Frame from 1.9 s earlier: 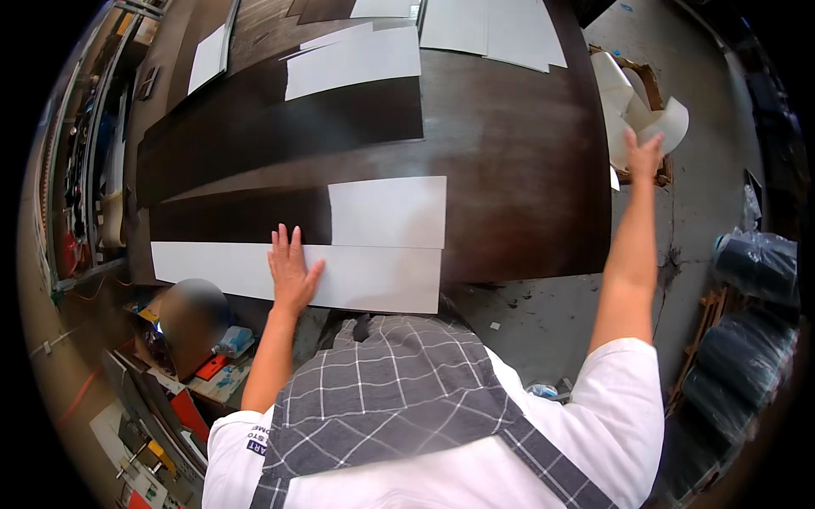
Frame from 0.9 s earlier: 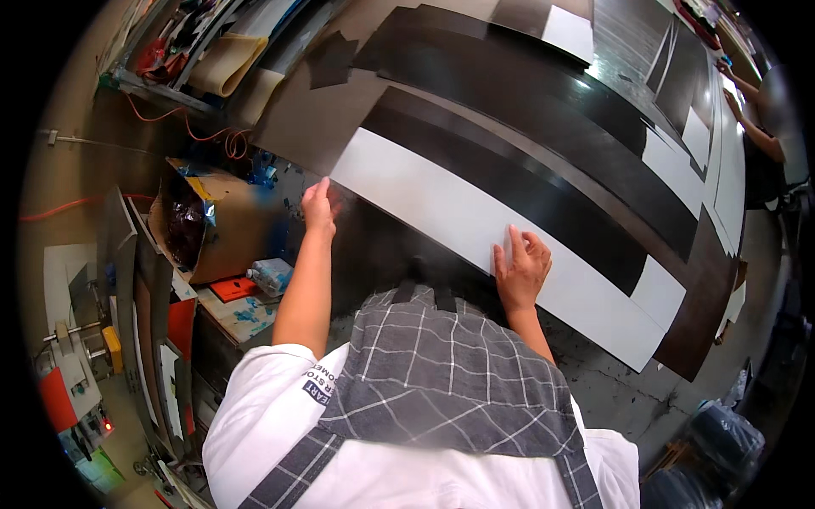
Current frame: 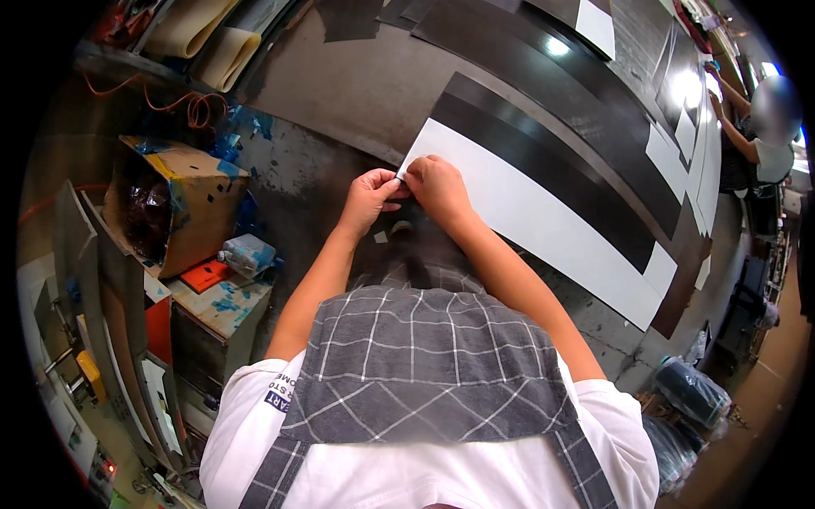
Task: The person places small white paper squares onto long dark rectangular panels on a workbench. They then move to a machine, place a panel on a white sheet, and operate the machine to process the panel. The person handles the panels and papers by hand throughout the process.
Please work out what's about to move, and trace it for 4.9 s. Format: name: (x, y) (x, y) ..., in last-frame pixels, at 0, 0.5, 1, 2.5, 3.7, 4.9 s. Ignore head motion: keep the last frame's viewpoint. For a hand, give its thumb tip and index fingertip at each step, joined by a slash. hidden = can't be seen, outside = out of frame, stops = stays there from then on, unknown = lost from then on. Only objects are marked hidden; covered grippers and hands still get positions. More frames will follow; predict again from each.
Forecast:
white backing paper strip: (541, 216) (543, 215) (544, 214) (542, 257) (717, 299) hidden
long dark panel: (560, 172) (560, 172) (560, 172) (560, 172) (560, 172) (480, 153)
left hand: (397, 179)/(401, 180) (400, 179)/(404, 181) (402, 180)/(405, 182) (439, 190)/(437, 188) (479, 212)/(490, 172) (275, 120)/(269, 127)
right hand: (410, 175)/(413, 175) (411, 172)/(414, 173) (412, 177)/(412, 178) (586, 287)/(618, 265) (724, 315)/(726, 317) (552, 255)/(529, 263)

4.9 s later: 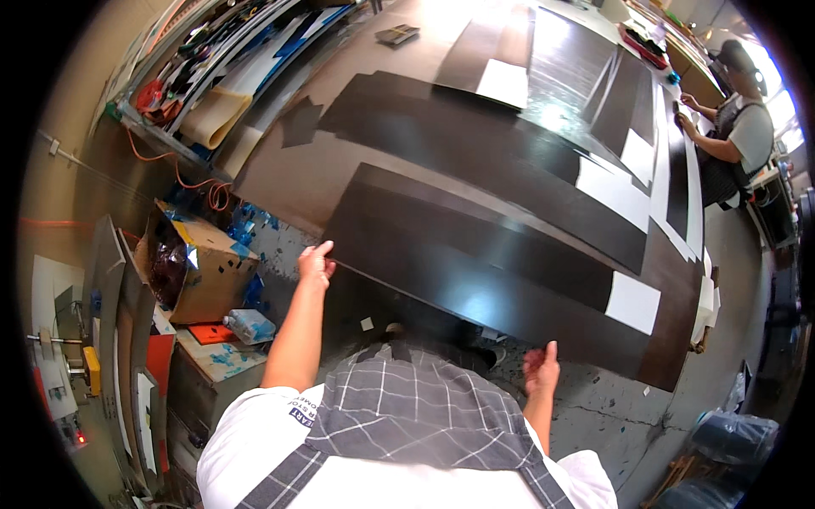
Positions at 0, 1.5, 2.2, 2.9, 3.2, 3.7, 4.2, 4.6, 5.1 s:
long dark panel: (490, 267) (449, 248) stops
small white paper square: hidden (310, 136) (343, 200) (337, 195) stops
small white paper square: hidden hidden hidden hidden hidden (302, 132) (292, 136) (326, 120) (382, 123)
left hand: (329, 241)/(324, 246) (293, 150)/(291, 148) (298, 236)/(302, 225) (305, 222)/(313, 209) (311, 224)/(322, 208) (298, 158)/(299, 141) (299, 155)/(293, 144) (316, 127)/(323, 131) (351, 106)/(360, 119)
right hand: (555, 342)/(537, 352) (418, 253)/(435, 248) (348, 211)/(354, 220) (353, 213)/(361, 223) (355, 210)/(365, 213) (319, 156)/(321, 157) (302, 133)/(297, 143) (338, 134)/(339, 140) (393, 139)/(394, 143)

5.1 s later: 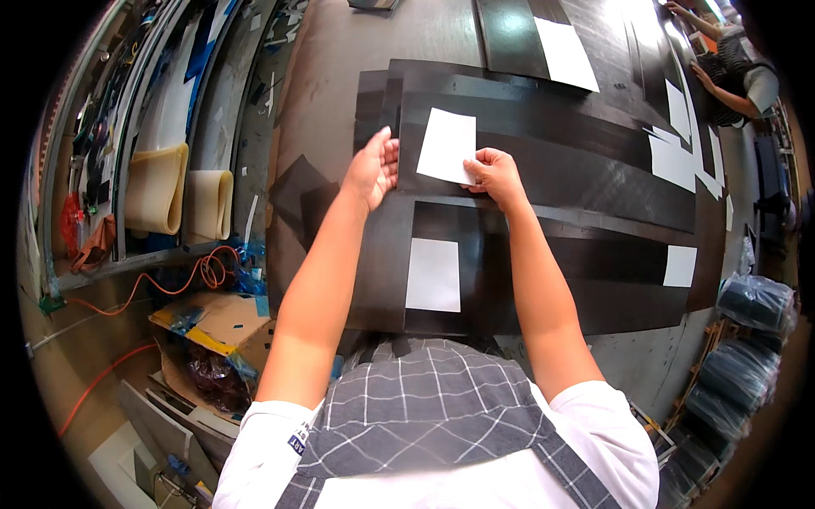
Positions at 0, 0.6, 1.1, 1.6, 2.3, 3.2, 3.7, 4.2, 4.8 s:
long dark panel: (554, 146) (548, 144) (586, 158) (552, 180) (547, 270) (556, 269) stops
small white paper square: (447, 146) (426, 135) (464, 115) (436, 179) (435, 273) stops
small white paper square: hidden hidden hidden hidden hidden (316, 222) (372, 196) (451, 146) (400, 121)
left hand: (385, 129)/(403, 142) (388, 106)/(408, 121) (438, 111)/(436, 89) (389, 179)/(377, 143) (416, 272)/(401, 252) (342, 257)/(322, 238) (351, 208)/(358, 200) (363, 86)/(371, 101) (363, 91)/(385, 107)
right hand: (464, 161)/(465, 164) (447, 143)/(446, 150) (512, 197)/(493, 221) (678, 254)/(677, 234) (617, 317)/(612, 326) (344, 220)/(335, 231) (401, 200)/(396, 209) (468, 153)/(466, 161) (418, 126)/(421, 129)

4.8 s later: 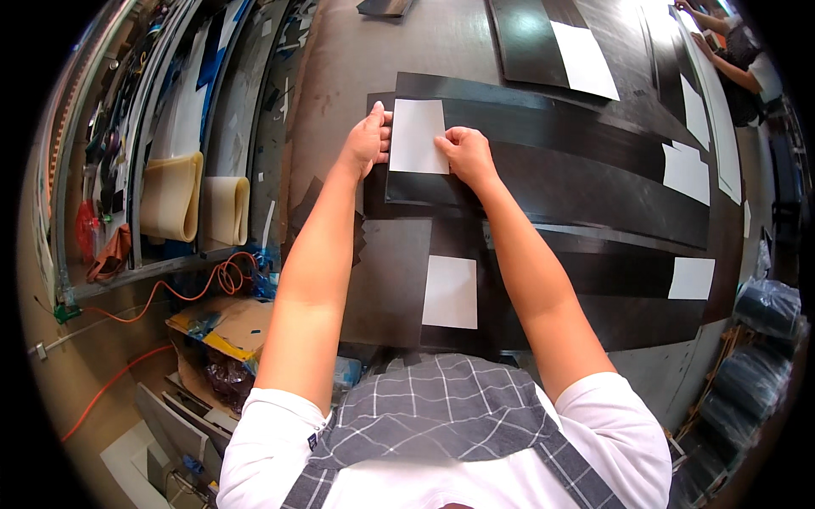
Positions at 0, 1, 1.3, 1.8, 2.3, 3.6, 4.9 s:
long dark panel: (554, 155) (626, 157) (565, 160) (565, 290) stops
small white paper square: (419, 136) (522, 92) (458, 200) (452, 289) stops
small white paper square: hidden hidden hidden hidden (332, 217) (454, 153) (398, 133)
left hand: (380, 104)/(402, 120) (468, 78)/(472, 35) (379, 140)/(357, 78) (430, 284)/(419, 261) (356, 240)/(333, 217) (358, 122)/(363, 131) (378, 135)/(379, 117)
right hand: (438, 140)/(441, 142) (582, 205)/(549, 207) (694, 252)/(695, 233) (646, 328)/(641, 335) (516, 253)/(506, 253) (465, 163)/(463, 159) (452, 155)/(455, 171)

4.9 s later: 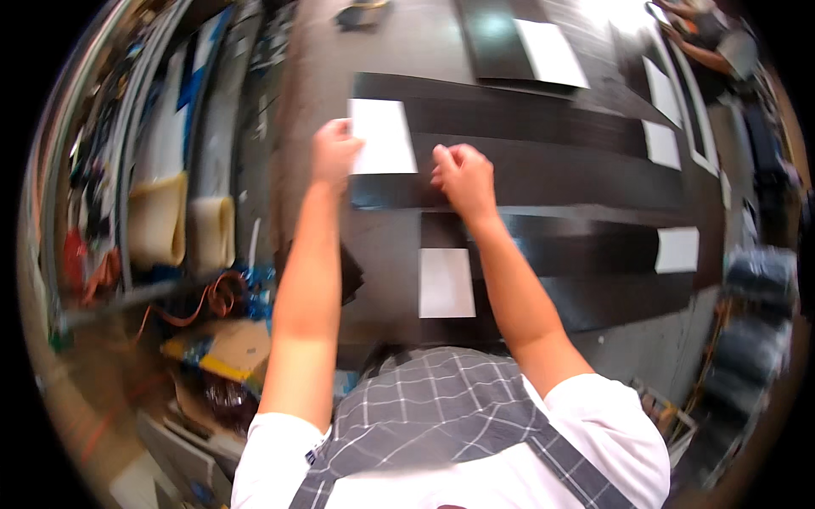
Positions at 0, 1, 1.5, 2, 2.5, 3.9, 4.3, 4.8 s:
long dark panel: (522, 146) (564, 271) (581, 270) (590, 264) (614, 236) (618, 255) stops
small white paper square: (382, 136) (435, 270) (431, 254) (386, 265) (375, 236) (438, 266) stops
left hand: (363, 139)/(362, 122) (419, 272)/(410, 256) (449, 268)/(430, 238) (373, 264)/(363, 268) (357, 252)/(350, 229) (605, 89)/(593, 69) (614, 61)/(595, 57) (608, 55)/(593, 52)
right hand: (436, 152)/(440, 168) (639, 303)/(635, 304) (685, 279)/(687, 283) (687, 280)/(684, 281) (698, 277)/(701, 270) (670, 108)/(668, 111) (659, 92)/(657, 98) (655, 85)/(651, 89)

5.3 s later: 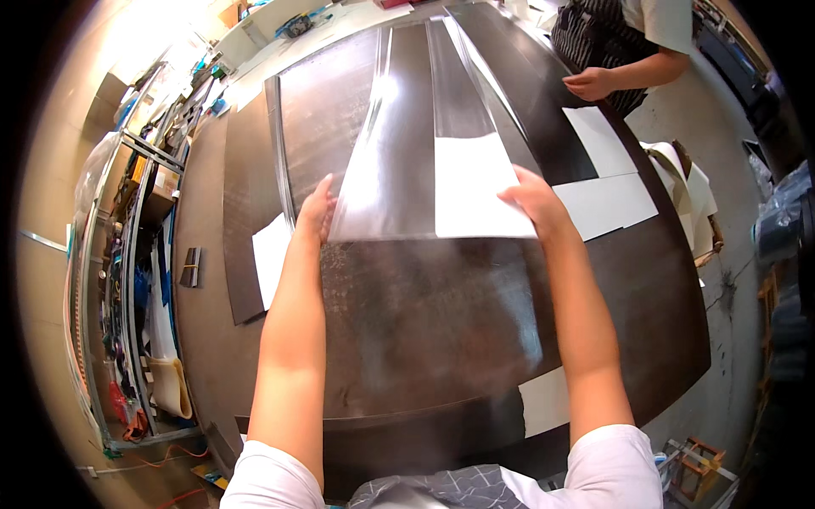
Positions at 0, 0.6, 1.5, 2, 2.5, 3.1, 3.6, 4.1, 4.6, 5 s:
stack of long dark panels: (427, 127) (544, 373) (328, 328) (305, 348) (305, 348) (305, 348) (305, 348) (305, 348) (306, 348) (229, 374)
small white paper square: hidden hidden hidden (220, 437) (222, 438) (226, 385) (224, 360) (225, 360) (223, 359) (163, 390)
left hand: (334, 177)/(343, 193) (410, 273)/(438, 265) (302, 381)/(311, 373) (245, 438)/(238, 430) (223, 418)/(213, 410) (208, 383)/(210, 378) (211, 329)/(225, 335) (209, 335)/(227, 340) (229, 350)/(227, 339) (167, 376)/(157, 360)
right hand: (503, 197)/(491, 180) outside/(665, 495) (549, 232)/(534, 213) (371, 397)/(371, 374) (276, 447)/(281, 436) (247, 387)/(250, 387) (243, 361)/(249, 364) (242, 360)/(248, 363) (239, 360)/(247, 365) (275, 402)/(267, 406)

